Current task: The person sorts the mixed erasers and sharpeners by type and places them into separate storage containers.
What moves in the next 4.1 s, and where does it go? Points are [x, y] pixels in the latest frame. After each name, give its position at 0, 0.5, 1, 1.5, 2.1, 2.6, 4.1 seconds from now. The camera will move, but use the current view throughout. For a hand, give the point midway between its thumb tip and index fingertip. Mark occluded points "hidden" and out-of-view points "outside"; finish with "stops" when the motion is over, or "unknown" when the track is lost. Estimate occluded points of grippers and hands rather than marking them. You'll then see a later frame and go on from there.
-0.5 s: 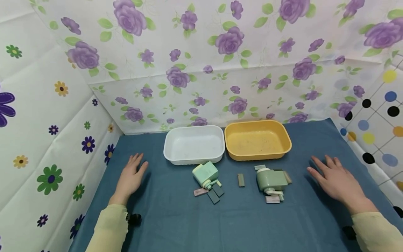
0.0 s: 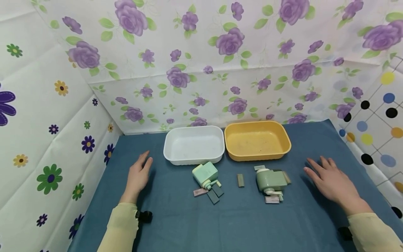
left hand: [149, 153] [153, 146] [159, 144] [162, 145] stops
right hand: [301, 163] [297, 164] [294, 164] [286, 165] [272, 169] [265, 174] [257, 175]

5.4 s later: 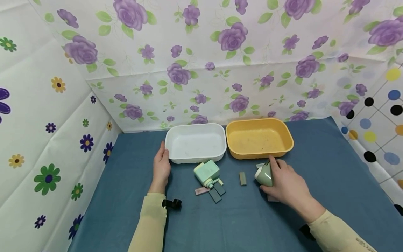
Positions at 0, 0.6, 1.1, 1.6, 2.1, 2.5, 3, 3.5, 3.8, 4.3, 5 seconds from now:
olive green pencil sharpener: [266, 174] [265, 169] [262, 163] [255, 156] [244, 147] [230, 141] [208, 141] [197, 141] [195, 141] [189, 142] [184, 144]
right hand: [262, 170] [258, 164] [256, 158] [249, 152] [238, 143] [223, 140] [203, 139] [193, 140] [191, 140] [184, 141] [180, 142]

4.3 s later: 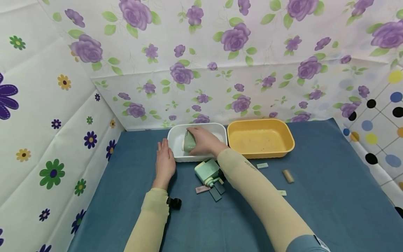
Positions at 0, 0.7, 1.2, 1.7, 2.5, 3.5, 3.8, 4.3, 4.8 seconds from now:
olive green pencil sharpener: [190, 141] [185, 143] [181, 144] stops
right hand: [186, 140] [181, 141] [177, 142] stops

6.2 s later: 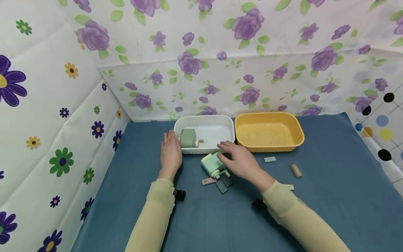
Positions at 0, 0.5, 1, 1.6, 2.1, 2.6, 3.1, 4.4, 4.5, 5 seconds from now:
right hand: [214, 149] [222, 156] [217, 160] [212, 163] [211, 164] [211, 163] stops

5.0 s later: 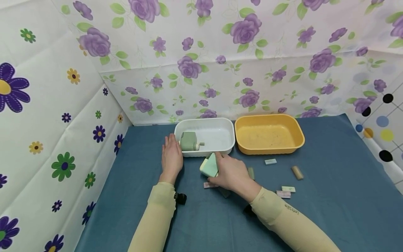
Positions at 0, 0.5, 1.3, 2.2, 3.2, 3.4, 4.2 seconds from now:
mint green pencil sharpener: [210, 165] [213, 163] [215, 163] [218, 157] [219, 149] [219, 148] [220, 141]
right hand: [209, 165] [211, 162] [213, 161] [216, 155] [217, 148] [217, 147] [216, 141]

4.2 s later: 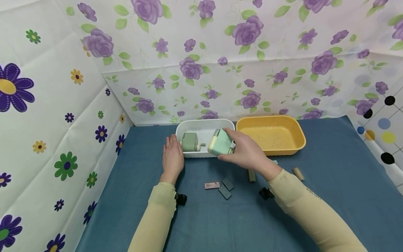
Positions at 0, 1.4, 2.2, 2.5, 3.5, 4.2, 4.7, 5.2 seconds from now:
mint green pencil sharpener: [221, 142] [215, 138] [212, 141] stops
right hand: [218, 142] [212, 136] [209, 140] [209, 139] [208, 139] [228, 133] [279, 128] [294, 129]

